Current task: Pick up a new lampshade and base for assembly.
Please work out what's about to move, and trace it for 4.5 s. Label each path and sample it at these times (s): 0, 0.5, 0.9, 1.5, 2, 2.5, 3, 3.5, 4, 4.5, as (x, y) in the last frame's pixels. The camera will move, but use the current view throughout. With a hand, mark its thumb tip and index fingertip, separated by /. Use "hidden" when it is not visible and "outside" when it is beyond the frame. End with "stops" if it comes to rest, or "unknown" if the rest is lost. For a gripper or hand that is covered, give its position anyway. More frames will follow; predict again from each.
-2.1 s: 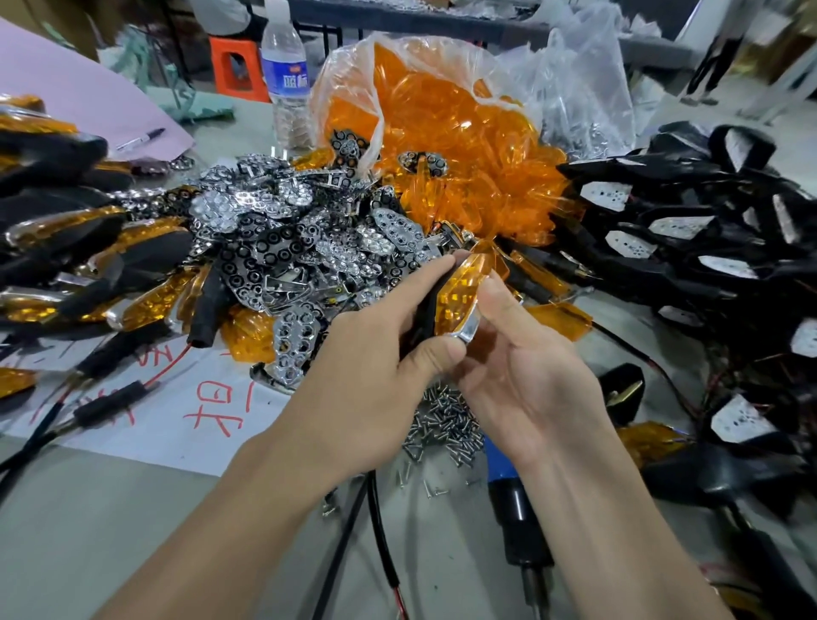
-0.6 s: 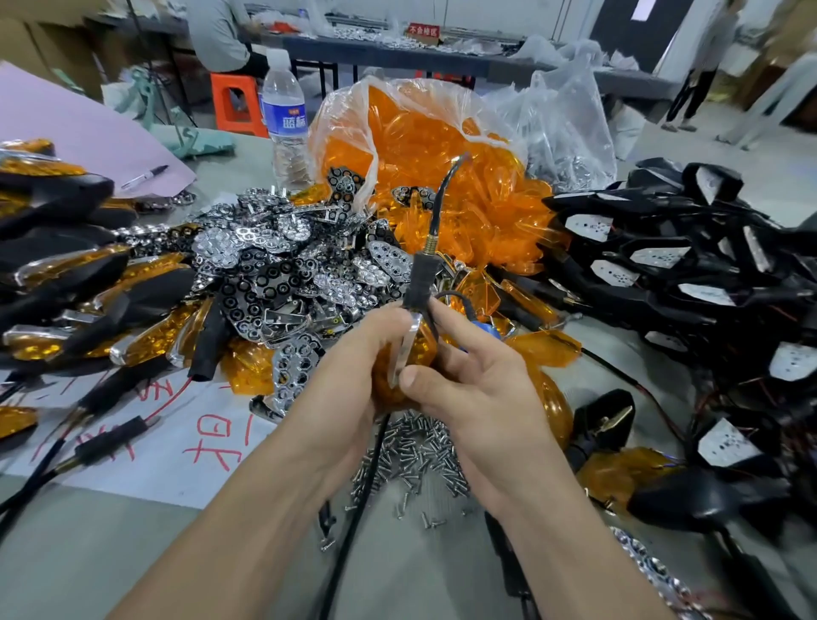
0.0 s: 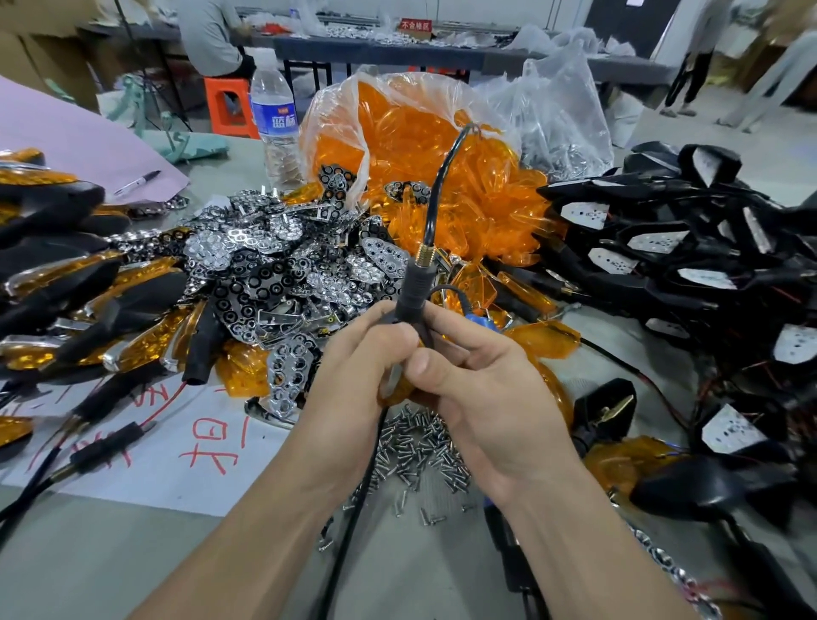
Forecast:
black turn signal with amber lens and cable: (402, 352) (406, 360) (415, 366) (421, 369) (423, 352) (418, 347) (421, 342) (424, 356) (461, 330) (466, 329)
left hand: (412, 342)/(443, 328) (417, 343)/(439, 341) (429, 344)/(448, 341) (430, 351)/(457, 333) (443, 347)/(445, 307) (445, 357)/(439, 303) (435, 362)/(446, 315) (457, 380)/(451, 304) (441, 357)/(442, 312) (459, 374)/(432, 304)
right hand: (396, 364)/(394, 305) (406, 368)/(405, 308) (406, 364)/(418, 302) (400, 377)/(406, 315) (444, 326)/(428, 311) (451, 325)/(436, 315) (437, 349)/(435, 320) (438, 337)/(442, 326) (492, 318)/(495, 305) (480, 327)/(495, 289)

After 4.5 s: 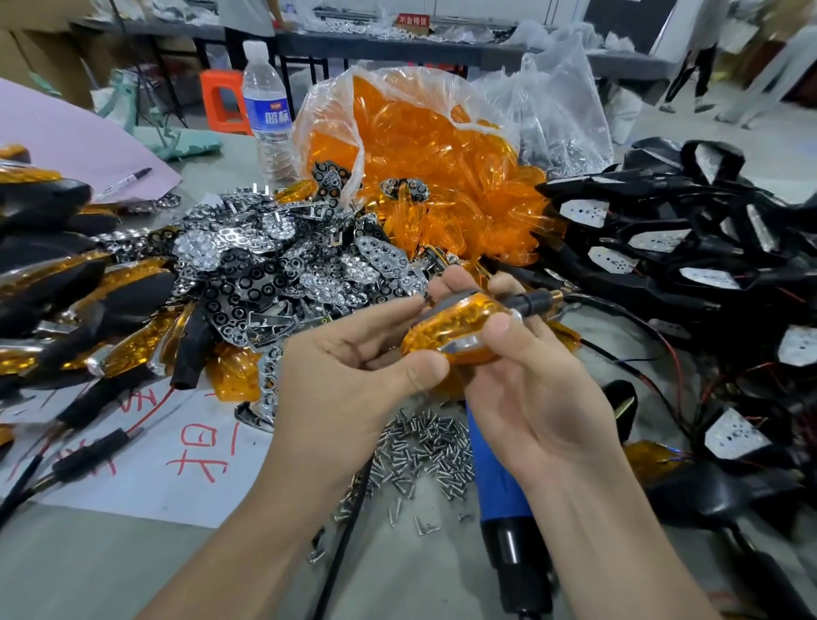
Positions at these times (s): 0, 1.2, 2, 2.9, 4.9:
black turn signal with amber lens and cable: (457, 326) (446, 311) (420, 330) (428, 341) (411, 338)
left hand: (450, 373)/(422, 301) (391, 305)/(425, 303) (402, 346)/(408, 292) (402, 337)/(413, 295) (370, 311)/(414, 305)
right hand: (471, 325)/(488, 283) (476, 283)/(464, 351) (398, 369)/(411, 301) (404, 380)/(417, 324) (412, 321)/(379, 292)

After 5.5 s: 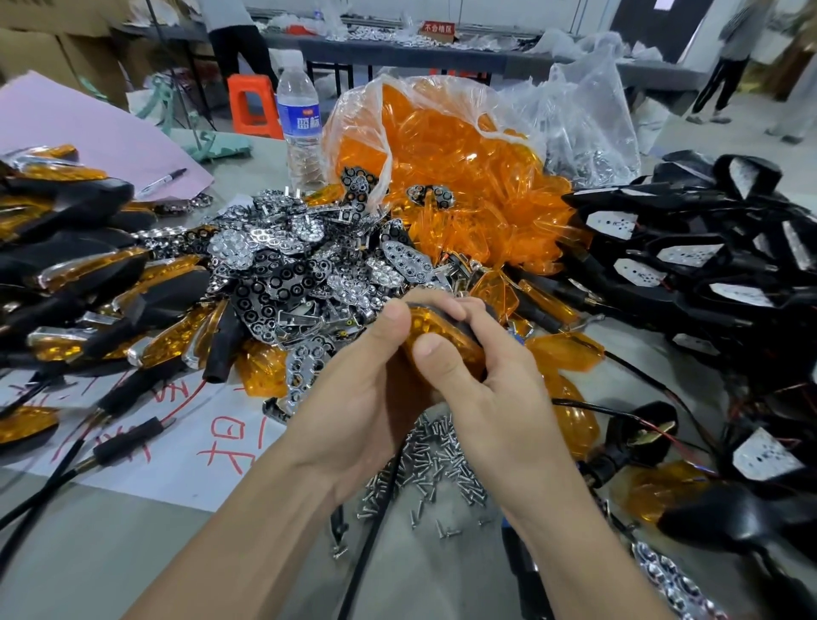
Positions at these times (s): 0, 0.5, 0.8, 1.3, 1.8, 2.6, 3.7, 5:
black turn signal with amber lens and cable: (443, 343) (441, 342) (424, 348) (430, 323) (442, 335) (427, 338) (325, 309) (382, 364)
small silver screw: hidden hidden hidden hidden hidden hidden (429, 367) (391, 332)
left hand: (405, 313)/(454, 319) (427, 327)/(462, 311) (389, 308)/(405, 315) (412, 320)/(413, 271) (423, 332)/(426, 284) (403, 306)/(428, 296) (314, 266)/(348, 283) (382, 328)/(381, 349)
right hand: (423, 331)/(406, 310) (441, 324)/(412, 312) (405, 383)/(427, 307) (429, 346)/(423, 297) (421, 371)/(434, 302) (413, 363)/(417, 297) (442, 360)/(434, 384) (404, 322)/(399, 340)

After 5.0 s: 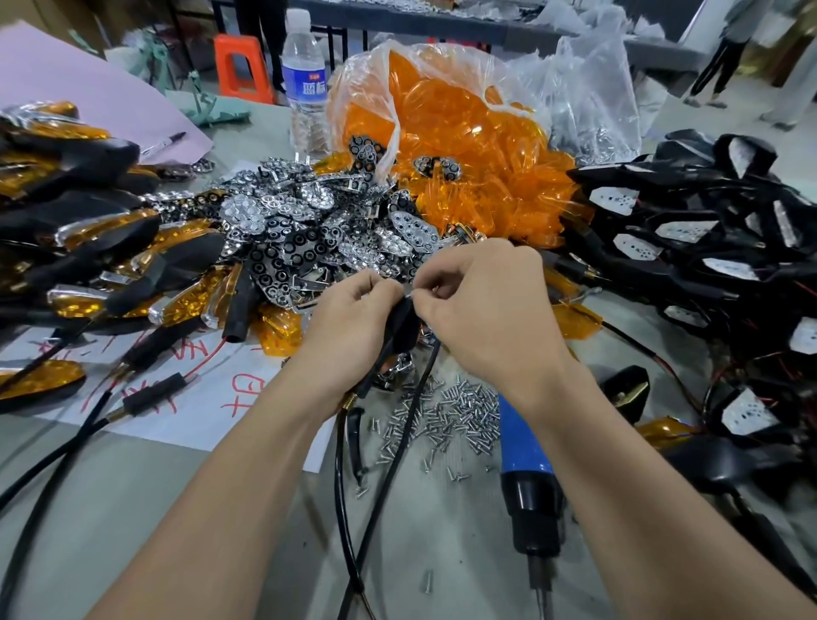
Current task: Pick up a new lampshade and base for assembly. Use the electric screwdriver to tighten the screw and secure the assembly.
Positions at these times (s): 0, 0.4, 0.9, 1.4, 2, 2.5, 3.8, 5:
black turn signal with amber lens and cable: (396, 326) (392, 327) (392, 312) (373, 312) (393, 300) (394, 306) (393, 319) (222, 262)
blue electric screwdriver: (523, 445) (523, 445) (527, 427) (553, 382) (619, 305) (598, 287) (613, 309) (574, 333)
left hand: (396, 291)/(395, 312) (390, 293)/(389, 316) (378, 280)/(399, 303) (362, 278)/(385, 308) (379, 264)/(374, 314) (378, 277)/(370, 323) (379, 279)/(379, 288) (219, 241)/(263, 252)
right hand: (422, 284)/(416, 301) (414, 287)/(408, 304) (495, 330)/(519, 338) (514, 359)/(533, 364) (591, 287)/(603, 259) (559, 279)/(591, 251) (521, 318)/(570, 271) (532, 319)/(522, 254)

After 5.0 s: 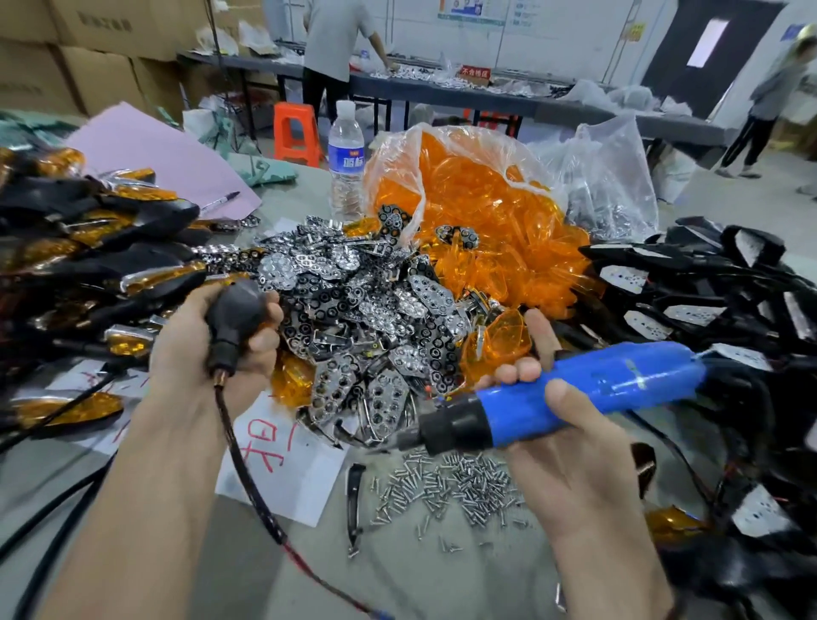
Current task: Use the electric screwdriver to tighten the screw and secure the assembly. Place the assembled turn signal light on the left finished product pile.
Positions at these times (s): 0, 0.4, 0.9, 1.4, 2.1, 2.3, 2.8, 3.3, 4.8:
black turn signal with amber lens and cable: (237, 313) (170, 246) (171, 267) stops
blue electric screwdriver: (562, 399) (508, 394) (516, 404) (483, 340) (501, 492) stops
amber lampshade lens: hidden hidden hidden hidden hidden hidden (477, 338) (473, 345) (431, 377)
chrome perforated reflector base: hidden hidden hidden hidden (391, 341) (393, 349) (370, 333) (373, 327) (401, 370)
left hand: (241, 287)/(279, 298) (209, 264)/(193, 247) (199, 262)/(171, 227) (377, 320)/(347, 256) (378, 359)/(397, 315) (404, 351)/(421, 306) (390, 331)/(373, 321) (372, 330)/(388, 305) (422, 375)/(444, 348)
right hand: (521, 381)/(519, 315) (504, 336)/(497, 364) (486, 387)/(529, 373) (454, 374)/(466, 342) (411, 338)/(392, 345) (411, 334)/(387, 345) (473, 391)/(471, 354) (470, 359)/(463, 351) (441, 395)/(434, 394)

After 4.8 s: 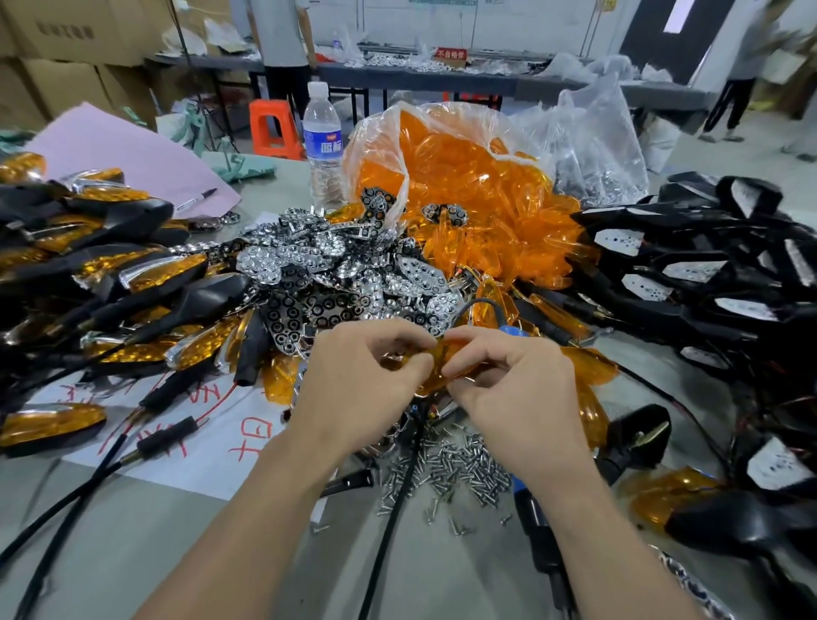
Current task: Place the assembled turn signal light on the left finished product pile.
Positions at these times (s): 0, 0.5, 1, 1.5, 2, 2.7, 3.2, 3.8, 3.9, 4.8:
amber lampshade lens: (437, 364) (363, 317) (354, 306) (386, 343) (407, 356) (404, 351) (407, 360) (379, 341) (382, 342) (392, 345)
chrome trim strip: hidden (448, 403) (469, 366) (417, 341) (417, 348) (419, 343) (410, 349) (387, 342) (389, 344) (395, 345)
left hand: (428, 363)/(449, 334) (353, 334)/(366, 297) (389, 315)/(380, 301) (358, 273)/(422, 308) (392, 288)/(437, 326) (377, 287)/(424, 325) (380, 301)/(423, 335) (334, 290)/(403, 309) (335, 289)/(407, 307) (357, 283)/(421, 317)
right hand: (448, 383)/(441, 381) (479, 385)/(450, 399) (471, 371)/(466, 378) (426, 353)/(408, 332) (415, 379)/(412, 348) (424, 348)/(418, 338) (413, 359)/(400, 332) (393, 373)/(385, 343) (392, 377)/(385, 342) (382, 380)/(370, 354)

